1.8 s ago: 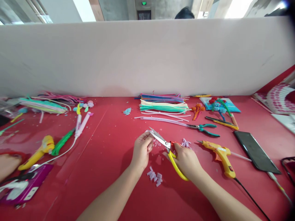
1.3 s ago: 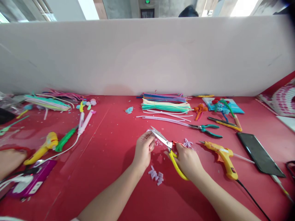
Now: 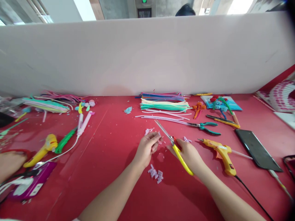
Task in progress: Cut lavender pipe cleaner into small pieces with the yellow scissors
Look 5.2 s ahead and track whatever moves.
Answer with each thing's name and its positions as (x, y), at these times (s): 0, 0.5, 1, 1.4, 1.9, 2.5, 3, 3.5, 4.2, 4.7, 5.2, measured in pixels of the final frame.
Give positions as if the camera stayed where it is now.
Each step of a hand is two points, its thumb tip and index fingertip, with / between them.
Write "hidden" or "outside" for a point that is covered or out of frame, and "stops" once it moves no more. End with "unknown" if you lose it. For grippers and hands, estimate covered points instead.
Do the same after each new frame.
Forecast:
yellow-handled scissors: (174, 145) (184, 141) (179, 144) (171, 147) (171, 149) (171, 149) (176, 144) (183, 143) (177, 145) (172, 147) (170, 148)
short lavender pipe cleaner piece: (159, 134) (170, 147) (170, 148) (154, 132) (153, 132) (152, 130) (155, 132) (170, 147) (170, 148) (156, 133) (153, 130)
left hand: (159, 136)/(160, 138) (170, 148)/(172, 151) (171, 149)/(170, 149) (156, 135)/(157, 135) (155, 135)/(156, 136) (154, 134)/(156, 135) (155, 134)/(156, 135) (171, 149)/(171, 152) (170, 152)/(172, 153) (158, 136)/(157, 136) (154, 135)/(155, 135)

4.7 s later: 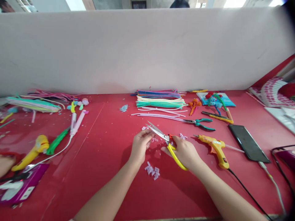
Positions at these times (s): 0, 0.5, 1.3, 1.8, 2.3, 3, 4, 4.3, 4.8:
yellow-handled scissors: (168, 144) (167, 145) (165, 145) (165, 145) (166, 145) (177, 140) (176, 139) (168, 144) (166, 145)
short lavender pipe cleaner piece: (152, 131) (149, 128) (148, 128) (147, 128) (147, 128) (164, 143) (163, 139) (152, 130) (147, 128)
left hand: (154, 134)/(153, 133) (150, 132)/(150, 132) (149, 133)/(150, 132) (149, 132)/(149, 132) (148, 132)/(148, 133) (164, 146)/(165, 148) (164, 141)/(163, 141) (153, 134)/(152, 132) (149, 133)/(150, 131)
right hand: (167, 148)/(174, 146) (164, 149)/(171, 147) (165, 149)/(172, 148) (165, 148)/(173, 149) (167, 147)/(174, 148) (170, 144)/(169, 144) (170, 143)/(173, 145) (166, 148)/(174, 147) (164, 148)/(173, 150)

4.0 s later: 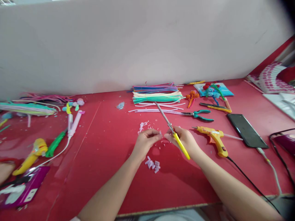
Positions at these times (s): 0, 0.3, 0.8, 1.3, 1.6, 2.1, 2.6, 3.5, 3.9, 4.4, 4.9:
yellow-handled scissors: (174, 133) (167, 138) (165, 139) (165, 139) (166, 138) (174, 132) (177, 131) (169, 135) (164, 140) stops
short lavender pipe cleaner piece: (160, 133) (149, 125) (144, 124) (144, 124) (145, 125) (162, 136) (166, 139) (153, 128) (145, 124) stops
left hand: (161, 136)/(160, 136) (150, 129)/(149, 128) (146, 128)/(147, 127) (145, 128)/(147, 127) (145, 128)/(146, 128) (161, 138)/(161, 139) (165, 140)/(166, 141) (154, 131)/(153, 131) (147, 129)/(147, 128) stops
right hand: (168, 137)/(171, 138) (164, 142)/(172, 140) (163, 143)/(172, 143) (163, 143)/(172, 144) (167, 141)/(174, 143) (167, 139)/(167, 138) (168, 138)/(169, 141) (165, 141)/(173, 139) (161, 144)/(170, 142) (162, 143)/(170, 144) (164, 143)/(171, 144)

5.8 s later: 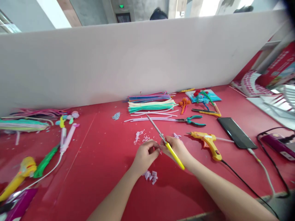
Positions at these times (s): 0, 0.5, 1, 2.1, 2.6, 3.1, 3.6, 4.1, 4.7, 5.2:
yellow-handled scissors: (166, 142) (174, 131) (168, 137) (163, 145) (164, 143) (160, 147) stops
short lavender pipe cleaner piece: hidden hidden (146, 169) (158, 146) (154, 141) (140, 134) stops
left hand: (159, 149)/(159, 150) (145, 141)/(147, 135) (146, 165)/(149, 165) (157, 150)/(158, 149) (154, 145)/(154, 145) (142, 139)/(142, 138) stops
right hand: (163, 148)/(164, 149) (178, 135)/(179, 136) (170, 140)/(174, 142) (162, 149)/(164, 150) (162, 148)/(166, 148) (159, 151)/(167, 150) stops

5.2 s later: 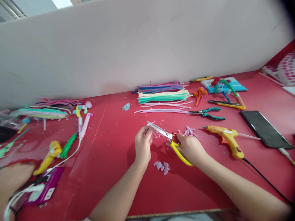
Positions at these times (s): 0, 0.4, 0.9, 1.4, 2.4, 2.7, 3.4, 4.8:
yellow-handled scissors: (171, 141) (178, 135) (183, 133) (173, 138) (171, 141) (171, 141) (178, 136) (171, 141)
short lavender pipe cleaner piece: (150, 125) (162, 130) (172, 140) (154, 127) (151, 126) (151, 126) (161, 129) (150, 126)
left hand: (152, 130)/(152, 130) (162, 133)/(163, 134) (173, 142)/(173, 142) (156, 131)/(155, 130) (153, 130)/(153, 129) (152, 130)/(153, 129) (161, 133)/(161, 133) (153, 130)/(153, 130)
right hand: (171, 144)/(179, 144) (173, 138)/(178, 140) (177, 139)/(178, 142) (172, 143)/(181, 142) (170, 145)/(180, 145) (171, 145)/(180, 145) (174, 138)/(179, 141) (169, 145)/(179, 144)

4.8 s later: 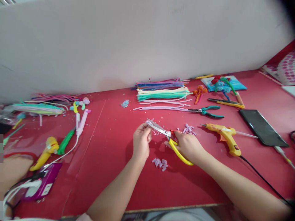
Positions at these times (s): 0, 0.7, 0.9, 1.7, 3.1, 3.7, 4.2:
yellow-handled scissors: (169, 139) (169, 139) (169, 139) (181, 131) (170, 139) (170, 140) (174, 133)
short lavender pipe cleaner piece: (149, 123) (149, 123) (149, 123) (166, 131) (149, 123) stops
left hand: (152, 128)/(151, 128) (152, 128)/(152, 127) (151, 128)/(151, 127) (165, 133)/(166, 134) (151, 127)/(152, 127) stops
right hand: (167, 142)/(177, 142) (168, 142)/(178, 142) (169, 142)/(178, 142) (174, 136)/(173, 136) (167, 143)/(178, 143) (168, 143)/(178, 143) (173, 137)/(182, 135)

